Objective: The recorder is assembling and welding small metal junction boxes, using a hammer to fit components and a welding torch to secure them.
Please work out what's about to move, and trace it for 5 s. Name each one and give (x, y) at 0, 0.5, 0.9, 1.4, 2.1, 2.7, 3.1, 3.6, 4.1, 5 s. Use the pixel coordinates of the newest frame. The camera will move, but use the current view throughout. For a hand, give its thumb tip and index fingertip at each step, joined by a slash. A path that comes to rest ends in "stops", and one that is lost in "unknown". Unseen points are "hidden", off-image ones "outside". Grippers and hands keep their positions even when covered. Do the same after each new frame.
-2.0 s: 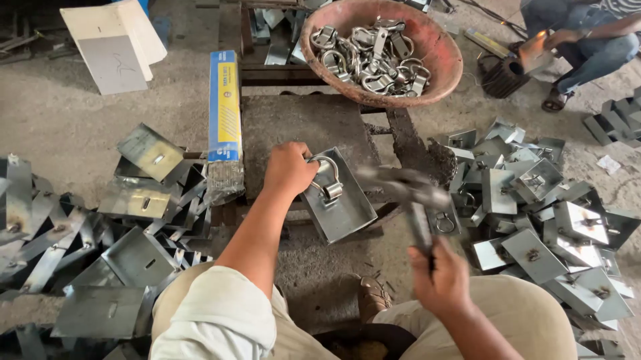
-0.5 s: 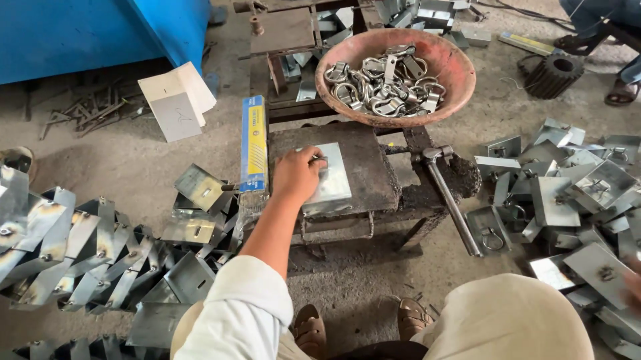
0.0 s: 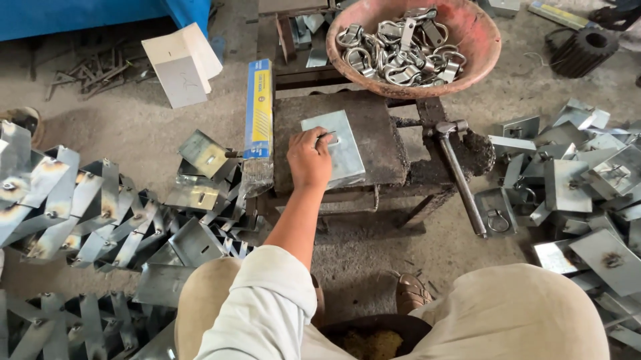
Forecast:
black welding electrode holder: hidden (559, 192) (419, 172) (398, 176) (400, 173) (399, 173) (399, 174) (403, 170) (457, 146) (478, 162)
left hand: (326, 136)/(324, 132) (323, 136)/(325, 132) (322, 136)/(323, 132) (323, 136)/(323, 133) (325, 136)/(323, 132) (325, 135)/(324, 133) (325, 136)/(326, 133) (324, 138)/(325, 132) (292, 145)/(268, 137) (285, 188)/(342, 189)

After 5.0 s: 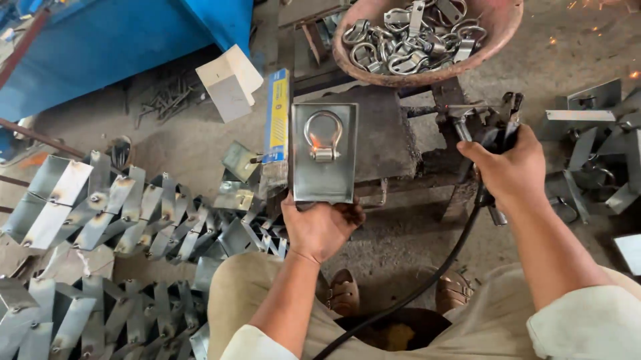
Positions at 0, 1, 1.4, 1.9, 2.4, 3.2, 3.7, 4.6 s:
metal box with slot: (324, 153) (342, 158) stops
steel shackle with tab: (324, 137) hidden hidden hidden (344, 157) stops
black welding electrode holder: (500, 145) (404, 179) (410, 178) (408, 179) (429, 155) (330, 218) (318, 212) (334, 215)
left hand: (291, 188)/(346, 186) (314, 197)/(281, 144) (296, 195)/(275, 164) (323, 231)/(317, 208) (361, 283)/(359, 253) (371, 321)/(381, 287) (364, 318)/(376, 284) (375, 318)/(389, 290)
right hand: (463, 147)/(492, 144) (385, 190)/(413, 169) (393, 186)/(417, 169) (390, 189)/(413, 171) (414, 166)/(439, 152) (330, 230)/(323, 202) (322, 225)/(313, 199) (331, 225)/(324, 198)

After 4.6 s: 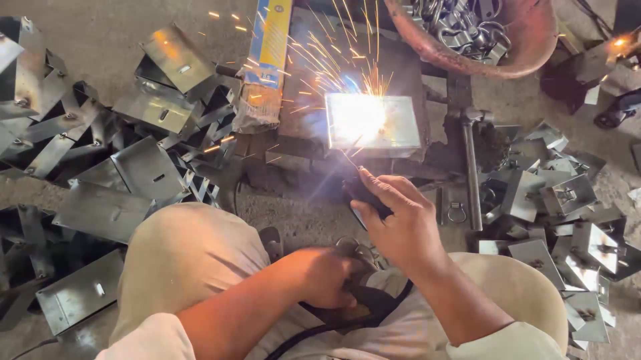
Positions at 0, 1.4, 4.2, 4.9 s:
black welding electrode holder: (367, 194) (588, 311) hidden hidden
metal box with slot: hidden hidden (196, 178) (372, 148)
left hand: (350, 307)/(362, 278) (348, 166)/(343, 89) (149, 169)/(163, 174) (375, 163)/(386, 149)
right hand: (354, 204)/(363, 170) (601, 303)/(584, 288) (498, 186)/(493, 183) (400, 194)/(399, 191)

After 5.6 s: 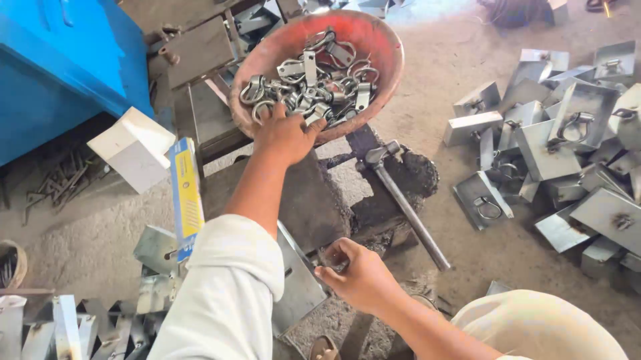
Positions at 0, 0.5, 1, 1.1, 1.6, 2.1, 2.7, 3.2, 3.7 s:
metal-handled hammer: (403, 200) (403, 200) (403, 200) (403, 200) (382, 195) (436, 134) (321, 262) (348, 303) (365, 237)
metal box with slot: (298, 280) (294, 280) (270, 290) (270, 290) (270, 290) (270, 290) (270, 290) (278, 278) (226, 326)
steel shackle with tab: hidden hidden (258, 227) (251, 248) (241, 261) (260, 257) (259, 252) (273, 250) (237, 291)
left hand: (322, 122)/(304, 124) (336, 145)/(306, 136) (234, 220)/(243, 215) (224, 238)/(231, 234) (231, 241)/(229, 240) (248, 236)/(250, 235) (248, 236)/(248, 234) (252, 237)/(250, 230) (230, 271)/(218, 266)
right hand: (319, 272)/(333, 260) (324, 269)/(331, 259) (352, 234)/(356, 227) (366, 224)/(374, 219) (399, 221)/(409, 200) (450, 256)/(473, 244) (361, 342)/(369, 303) (378, 331)/(381, 309) (396, 286)/(409, 267)

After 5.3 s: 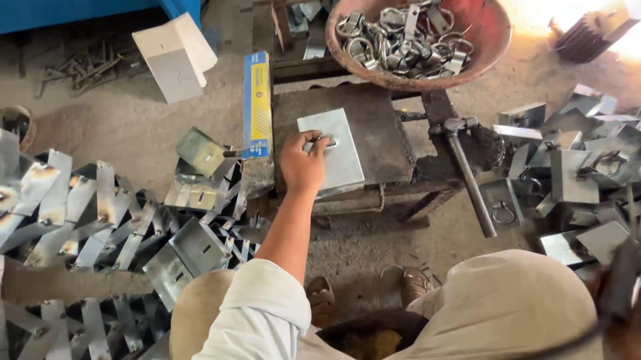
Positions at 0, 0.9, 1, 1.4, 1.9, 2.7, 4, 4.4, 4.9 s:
black welding electrode holder: (619, 280) (394, 167) (394, 167) (380, 174) (380, 173) (378, 173) (372, 174) (419, 146) (447, 147)
left hand: (324, 140)/(317, 133) (317, 136)/(316, 132) (317, 136)/(316, 132) (318, 135)/(317, 132) (317, 135)/(316, 132) (315, 135)/(315, 131) (309, 136)/(313, 130) (310, 133)/(312, 128) (320, 164)/(283, 148)
right hand: outside/(626, 245) (365, 181)/(389, 164) (364, 181)/(387, 165) (356, 189)/(381, 165) (354, 189)/(380, 165) (352, 190)/(376, 166) (349, 191)/(368, 169) (386, 157)/(413, 145) (422, 163)/(450, 158)

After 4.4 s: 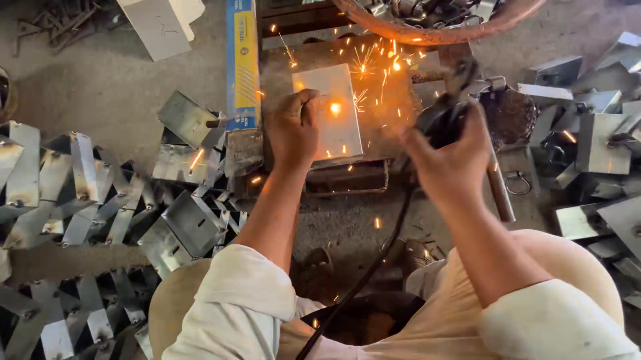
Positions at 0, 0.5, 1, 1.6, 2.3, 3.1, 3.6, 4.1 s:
black welding electrode holder: (445, 115) (480, 114) (478, 135) (520, 136) (459, 150) (455, 145) (454, 142) (552, 116)
metal box with slot: (327, 114) (331, 116) (321, 111) (340, 104) (349, 122) (351, 117) (351, 117) (366, 121)
steel shackle with tab: (324, 103) (327, 107) (306, 100) (328, 108) (352, 116) stops
left hand: (311, 100)/(314, 94) (323, 138)/(279, 120) (333, 152)/(288, 137) (289, 147)/(295, 124) (306, 168)/(286, 98) (309, 159)/(291, 98) (307, 157)/(287, 99) (319, 163)/(297, 107)
right hand: (402, 131)/(438, 114) (447, 135)/(482, 128) (453, 164)/(480, 157) (510, 125)/(533, 110) (441, 175)/(459, 139) (441, 171)/(457, 132) (441, 170)/(451, 137) (579, 91)/(554, 93)

